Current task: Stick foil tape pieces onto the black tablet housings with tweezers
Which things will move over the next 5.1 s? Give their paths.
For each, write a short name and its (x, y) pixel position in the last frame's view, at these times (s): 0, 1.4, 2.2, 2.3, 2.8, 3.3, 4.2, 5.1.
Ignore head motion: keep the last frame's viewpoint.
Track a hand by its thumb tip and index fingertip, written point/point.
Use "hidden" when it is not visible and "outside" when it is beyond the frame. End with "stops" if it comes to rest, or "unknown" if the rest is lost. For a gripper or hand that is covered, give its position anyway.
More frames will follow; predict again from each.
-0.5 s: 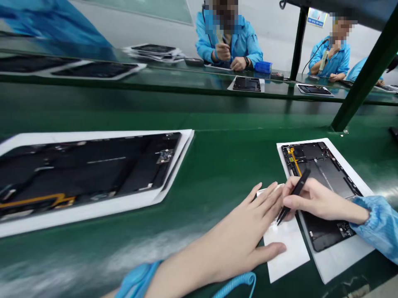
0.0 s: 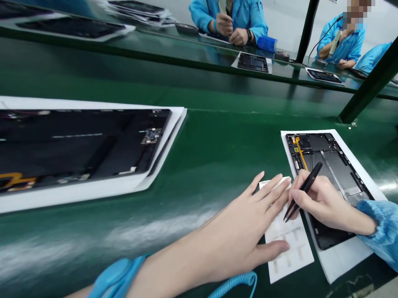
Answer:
black tweezers: (303, 191) (391, 249) (397, 263) (397, 263) (397, 273) (380, 248) (374, 245) (388, 265)
left hand: (287, 247)/(293, 192) (298, 262)/(324, 262) (309, 254)/(331, 259) (310, 256)/(336, 262) (306, 249)/(340, 256) (286, 257)/(330, 257) (286, 243)/(327, 247) (286, 242)/(324, 247)
right hand: (287, 193)/(295, 205) (365, 229)/(364, 253) (363, 235)/(366, 262) (362, 237)/(367, 263) (355, 247)/(364, 265) (348, 237)/(358, 253) (347, 230)/(356, 261) (350, 245)/(358, 271)

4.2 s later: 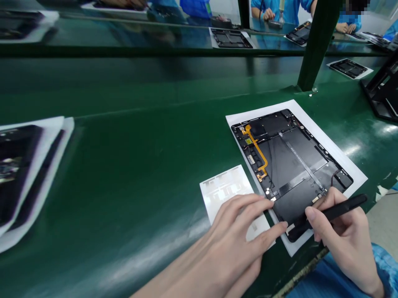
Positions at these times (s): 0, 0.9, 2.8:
black tweezers: (330, 214) (341, 230) (335, 205)
left hand: (243, 241)/(288, 230) (245, 239)/(286, 229) (269, 245)/(292, 230)
right hand: (304, 208)/(315, 234) (307, 222)/(316, 243) (320, 202)/(318, 213)

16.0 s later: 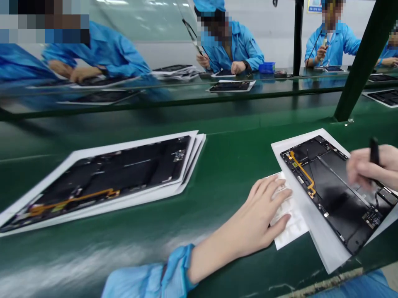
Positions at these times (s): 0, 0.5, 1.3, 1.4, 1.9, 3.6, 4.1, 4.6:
black tweezers: hidden (284, 186) (284, 184) (283, 182) (280, 183) (381, 250) (381, 249) (376, 243)
left hand: (286, 215)/(292, 196) (298, 236)/(291, 176) (298, 228)/(288, 175) (298, 228)/(290, 178) (297, 228)/(289, 183) (317, 255)/(320, 256) unknown

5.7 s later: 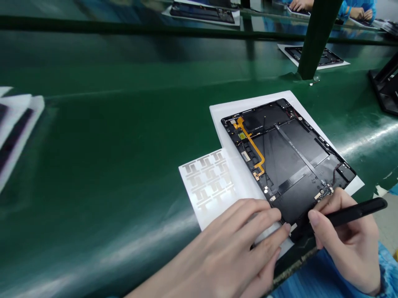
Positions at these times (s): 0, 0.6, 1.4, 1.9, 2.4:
black tweezers: (342, 217) (348, 241) (336, 211) (343, 203) (336, 200)
left hand: (272, 242)/(291, 237) (274, 239)/(291, 236) (277, 247)/(292, 245) unknown
right hand: (307, 210)/(319, 240) (308, 230)/(317, 246) (308, 226)/(311, 228) (311, 212)/(315, 217) (309, 209)/(313, 215)

